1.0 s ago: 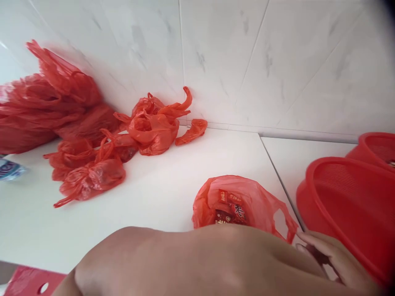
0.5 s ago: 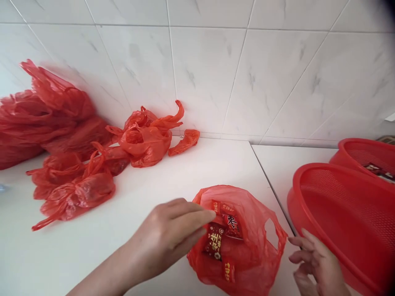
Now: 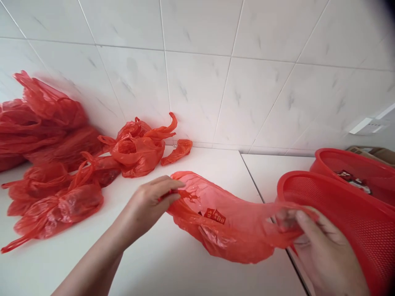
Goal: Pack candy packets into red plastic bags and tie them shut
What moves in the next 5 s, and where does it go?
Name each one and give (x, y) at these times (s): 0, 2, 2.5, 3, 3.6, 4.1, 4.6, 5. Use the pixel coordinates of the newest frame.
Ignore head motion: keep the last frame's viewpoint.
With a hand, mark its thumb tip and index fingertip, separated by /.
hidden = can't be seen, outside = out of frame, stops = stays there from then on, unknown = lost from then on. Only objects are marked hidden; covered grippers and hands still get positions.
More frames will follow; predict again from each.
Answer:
red plastic bag: (228, 226) (210, 200) (215, 194) (211, 205) (213, 209) (211, 212) (212, 216) (217, 213)
left hand: (176, 195)/(184, 191) (193, 199)/(196, 187) (193, 176)/(197, 177) (196, 183)/(191, 193) (216, 209)/(208, 179) (205, 188)/(207, 188) (209, 190)/(211, 192) (210, 198)/(215, 197)
right hand: (295, 214)/(289, 212) (230, 212)/(232, 197) (237, 174)/(227, 172) (224, 183)/(214, 197) (214, 185)/(216, 196) (216, 187)/(203, 190) (213, 195)/(207, 191) (218, 194)/(212, 184)

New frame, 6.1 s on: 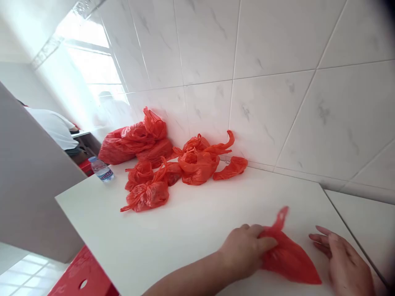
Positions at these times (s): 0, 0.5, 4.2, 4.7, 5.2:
red plastic bag: (287, 255) (168, 195) stops
red plastic bag: (232, 169) (232, 169) (273, 255) (276, 254) (290, 274)
left hand: (269, 262)/(280, 242) (185, 199)/(187, 184) (250, 210)/(243, 212) unknown
right hand: (331, 234)/(317, 228) (316, 229)/(307, 228) (311, 284)/(295, 263) (310, 286)/(289, 243) (289, 278)/(279, 250)

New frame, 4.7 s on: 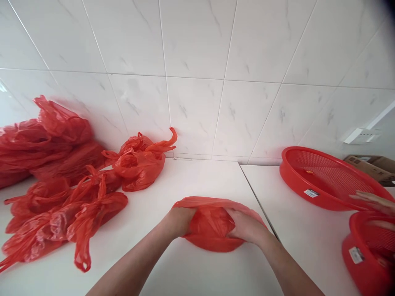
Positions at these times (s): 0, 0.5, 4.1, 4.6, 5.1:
red plastic bag: (213, 224) (220, 234) (222, 222) (219, 221) (215, 222)
right hand: (232, 235)/(221, 212) (219, 237)/(214, 220) unknown

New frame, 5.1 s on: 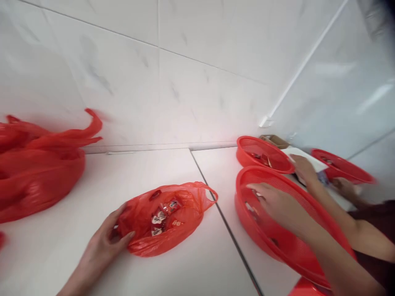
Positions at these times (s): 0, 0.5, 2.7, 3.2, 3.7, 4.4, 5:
red plastic bag: (164, 219) (164, 222) (166, 193) (167, 190) (159, 208) (155, 215) (149, 226)
red candy packets: (258, 195) (174, 212) hidden hidden hidden hidden hidden
left hand: (136, 226)/(128, 203) (131, 232)/(128, 204) (131, 197)/(136, 196) unknown
right hand: (262, 194)/(252, 187) (191, 205)/(187, 189) (179, 186)/(178, 186) (197, 185)/(196, 188) (177, 176)/(173, 174) (178, 177)/(177, 181) (141, 207)/(142, 194)

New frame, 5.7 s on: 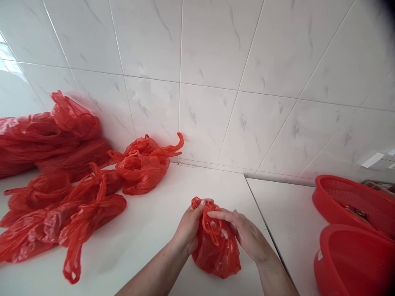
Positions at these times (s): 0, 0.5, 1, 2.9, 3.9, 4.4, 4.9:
red plastic bag: (168, 150) (168, 150) (168, 150) (168, 150) (219, 202) (192, 197) (203, 199)
left hand: (205, 198)/(212, 203) (217, 209)/(225, 206) (195, 268)/(216, 260) unknown
right hand: (230, 212)/(212, 216) (222, 217)/(217, 212) (239, 211)/(238, 204) (246, 204)/(243, 200) (221, 206)/(215, 202) (231, 205)/(231, 206) (216, 213)/(220, 204)

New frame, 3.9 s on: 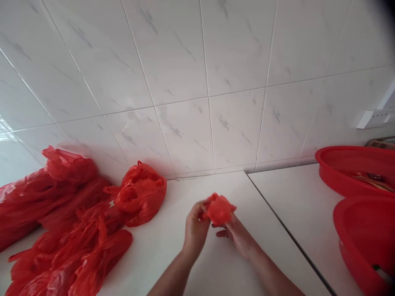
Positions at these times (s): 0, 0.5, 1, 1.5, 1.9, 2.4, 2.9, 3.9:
red plastic bag: (219, 210) (194, 211) (204, 211) (207, 212) (220, 228) (227, 234) (224, 198) (218, 263)
left hand: (211, 210)/(209, 209) (183, 210)/(184, 209) (192, 215)/(193, 209) (179, 218)/(178, 214) (187, 229)/(190, 234) (203, 248)/(206, 248) (182, 223)/(181, 224) (183, 247)/(190, 251)
right hand: (222, 214)/(217, 210) (234, 209)/(236, 209) (220, 222)/(223, 211) (247, 211)/(246, 213) (259, 225)/(252, 214) (265, 237)/(271, 238) (251, 219)/(250, 222) (297, 223)/(295, 233)

